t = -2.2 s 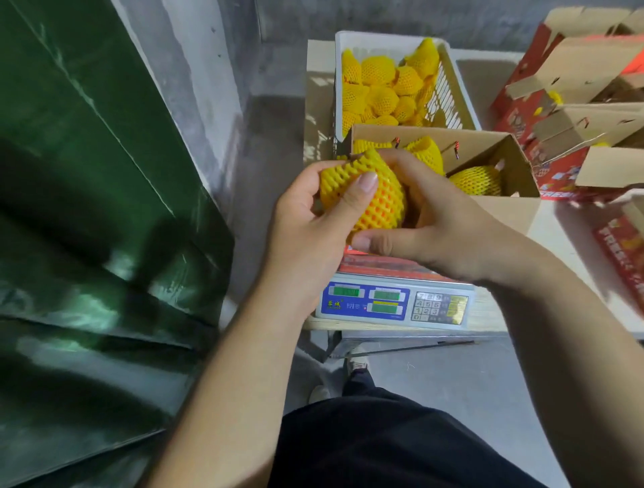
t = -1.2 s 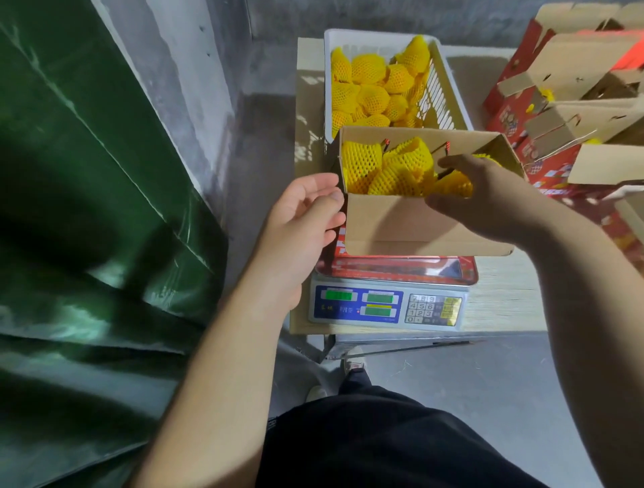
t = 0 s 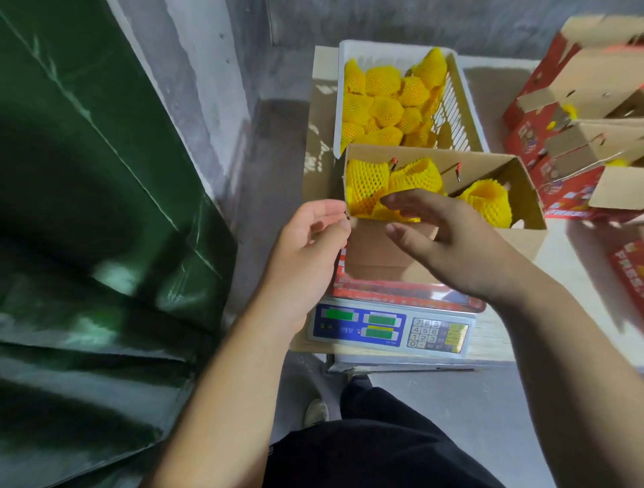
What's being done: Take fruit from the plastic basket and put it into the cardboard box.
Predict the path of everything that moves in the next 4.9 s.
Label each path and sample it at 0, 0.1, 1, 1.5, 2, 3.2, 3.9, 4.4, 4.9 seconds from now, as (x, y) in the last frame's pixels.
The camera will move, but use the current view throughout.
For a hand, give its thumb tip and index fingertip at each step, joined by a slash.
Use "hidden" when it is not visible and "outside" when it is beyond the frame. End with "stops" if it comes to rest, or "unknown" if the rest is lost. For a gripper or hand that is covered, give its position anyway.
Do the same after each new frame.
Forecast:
fruit in yellow foam net: hidden hidden (341, 217) (360, 158) (344, 156) (352, 197) (358, 228) (377, 198) (407, 167)
fruit in yellow foam net: hidden hidden (402, 168) (418, 141) (468, 98) (495, 175) (495, 175) (495, 175) (516, 153)
left hand: (344, 216)/(348, 203) (357, 197)/(363, 183) (377, 180)/(375, 167) (408, 124)/(386, 101) (384, 95)/(368, 95) (380, 275)/(339, 219) (375, 236)/(379, 228) (422, 141)/(386, 137) (486, 110)/(442, 83)
right hand: (390, 226)/(383, 204) (398, 212)/(390, 188) (408, 177)/(385, 162) (415, 162)/(417, 128) (442, 121)/(459, 77) (404, 316)/(382, 223) (376, 313)/(369, 232) (478, 141)/(503, 96) (488, 162)/(523, 136)

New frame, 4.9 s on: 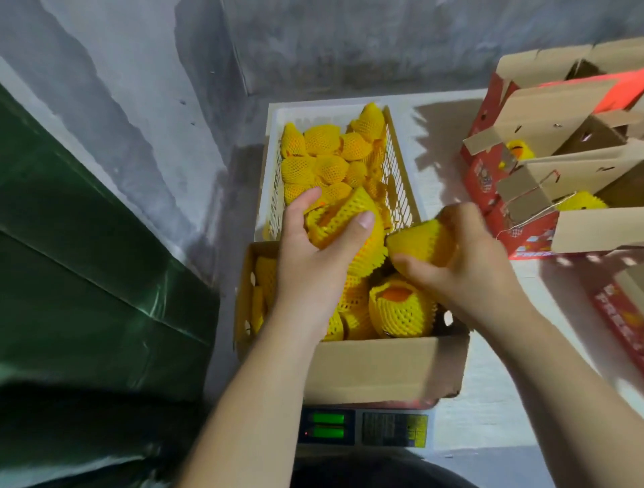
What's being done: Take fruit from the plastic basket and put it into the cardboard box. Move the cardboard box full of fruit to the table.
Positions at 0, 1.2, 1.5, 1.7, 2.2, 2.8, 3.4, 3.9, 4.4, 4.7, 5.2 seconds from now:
fruit in yellow foam net: (347, 231) (324, 259) (311, 271) (314, 275) (305, 267) (357, 211) (334, 192) stops
fruit in yellow foam net: (423, 244) hidden hidden hidden outside stops
red cardboard fruit box: (352, 322) (352, 322) (352, 322) (352, 322) (352, 322) (357, 321) (346, 331) (512, 373) (598, 356) (577, 354) (612, 344)
left hand: (366, 213)/(321, 182) (176, 413)/(190, 365) (147, 447)/(165, 396) (159, 436)/(180, 355) (241, 298)/(240, 272) (273, 277)/(268, 242) (259, 288)/(271, 285) (439, 282)/(439, 276) (591, 273)/(603, 256) (601, 338)/(529, 309) outside/(592, 311)
right hand: (391, 258)/(431, 222) (179, 390)/(168, 400) (145, 415)/(134, 449) (146, 402)/(150, 439) (249, 271)/(265, 244) (371, 178)/(392, 137) (461, 302)/(461, 320) outside outside outside outside

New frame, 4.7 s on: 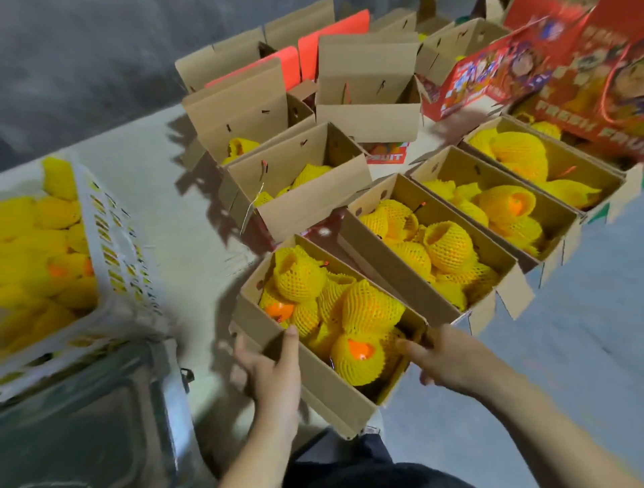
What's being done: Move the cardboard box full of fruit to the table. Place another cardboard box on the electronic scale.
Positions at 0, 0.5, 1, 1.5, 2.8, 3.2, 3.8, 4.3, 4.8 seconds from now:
red cardboard fruit box: (327, 327) (352, 303) (343, 294) (330, 299) stops
red cardboard fruit box: (294, 184) (294, 184) (294, 184) (299, 186) (266, 153) (133, 310) outside outside outside
left hand: (293, 329)/(240, 326) (336, 324)/(305, 292) (339, 325)/(304, 305) (266, 190)/(232, 177) (204, 195)/(181, 179) outside outside outside outside
right hand: (399, 339)/(415, 355) (419, 307)/(413, 320) (406, 293)/(391, 273) (353, 157)/(356, 138) (355, 96)/(336, 69) (239, 217)/(192, 175) (52, 457)/(29, 412) (26, 472)/(49, 421) outside

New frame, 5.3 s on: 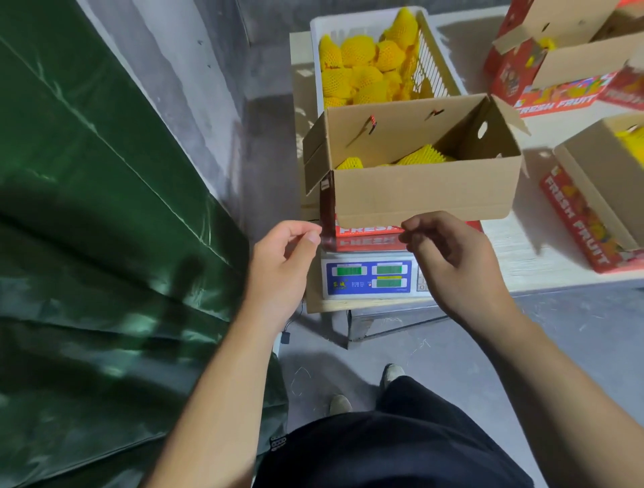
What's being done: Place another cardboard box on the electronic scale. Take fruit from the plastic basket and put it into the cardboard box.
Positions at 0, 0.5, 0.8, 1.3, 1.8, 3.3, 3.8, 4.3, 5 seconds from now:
fruit in yellow foam net: (370, 92) (370, 92) (370, 92) (378, 103) (371, 111) (379, 27) hidden hidden hidden
fruit in yellow foam net: (402, 29) (402, 29) (402, 29) (402, 29) (399, 39) hidden hidden (447, 93) hidden
fruit in yellow foam net: (389, 55) (389, 55) (389, 55) (389, 55) (387, 62) hidden (450, 112) (329, 159) (336, 152)
left hand: (312, 233)/(321, 229) (373, 67)/(382, 64) (372, 70)/(375, 74) (375, 115)/(380, 89) (373, 121)/(373, 102) (412, 13)/(366, 27) (428, 68)/(417, 69) (341, 160)/(314, 148) (342, 163)/(330, 116)
right hand: (422, 240)/(404, 229) (437, 57)/(424, 53) (419, 66)/(413, 57) (389, 69)/(383, 25) (381, 78)/(381, 51) unknown

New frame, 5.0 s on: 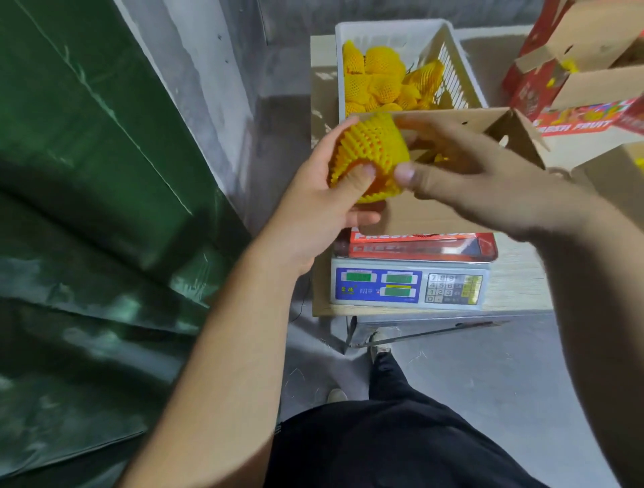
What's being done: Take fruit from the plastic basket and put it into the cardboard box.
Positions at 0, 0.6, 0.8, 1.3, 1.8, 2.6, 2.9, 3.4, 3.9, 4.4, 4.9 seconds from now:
fruit in yellow foam net: (368, 156) (404, 112) (428, 93) hidden hidden hidden hidden hidden hidden hidden hidden
fruit in yellow foam net: (352, 57) (352, 57) (352, 57) (352, 57) (352, 57) (352, 57) (355, 57) (355, 86) (364, 73) (344, 110) hidden
fruit in yellow foam net: hidden hidden hidden hidden hidden (414, 83) (407, 93) (409, 94) (415, 51) (518, 54) (489, 138)
fruit in yellow foam net: hidden hidden hidden hidden hidden hidden hidden (404, 137) (386, 105) (478, 153) (479, 210)
left hand: (374, 168)/(365, 120) (395, 118)/(396, 74) (395, 77)/(417, 89) (374, 171)/(380, 160) (391, 120)/(399, 111) (376, 97)/(376, 92) (379, 69)/(371, 43) (377, 81)/(353, 76) (365, 40)/(360, 50) (382, 77)/(351, 94) (433, 152)/(413, 120)
right hand: (397, 171)/(389, 129) (372, 168)/(418, 58) (415, 129)/(443, 47) (392, 180)/(394, 137) (398, 132)/(393, 103) (415, 93)/(410, 77) (405, 107)/(405, 85) (408, 109)/(402, 90) (409, 57)/(416, 53) (506, 63)/(500, 56) (480, 149)/(459, 139)

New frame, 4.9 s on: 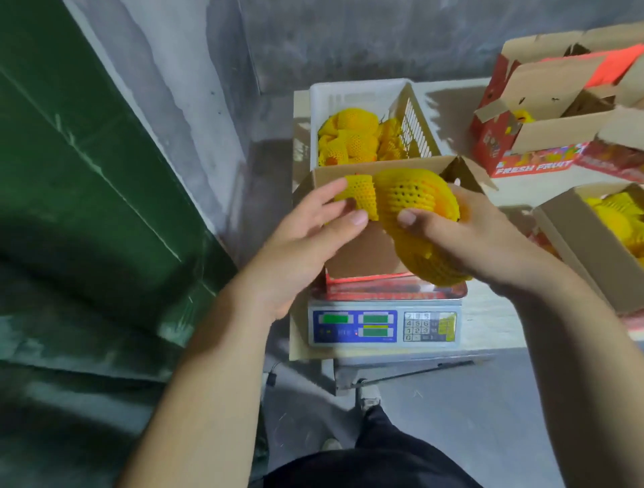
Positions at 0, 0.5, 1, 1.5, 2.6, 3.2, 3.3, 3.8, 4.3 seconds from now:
fruit in yellow foam net: (415, 199) (362, 230) (285, 252) (294, 237) (420, 139) (428, 192) (437, 197) stops
fruit in yellow foam net: (435, 254) (405, 276) (385, 289) (379, 184) (380, 190) stops
fruit in yellow foam net: hidden hidden hidden hidden hidden hidden hidden (353, 114) (348, 134)
fruit in yellow foam net: hidden hidden hidden hidden hidden hidden hidden (407, 134) (398, 144)
left hand: (364, 214)/(353, 182) (348, 254)/(340, 222) (261, 240)/(299, 262) (264, 222)/(299, 240) (305, 227)/(292, 196) (334, 215)/(343, 202) (347, 204)/(355, 193) (374, 132)/(382, 127) (351, 149)/(351, 147)
right hand: (401, 212)/(393, 199) (357, 243)/(331, 234) (401, 234)/(335, 266) (371, 165)/(412, 111) (402, 158)/(422, 115) (407, 205)/(406, 179) (401, 198)/(400, 172) (401, 145)/(395, 126) (393, 157)/(387, 150)

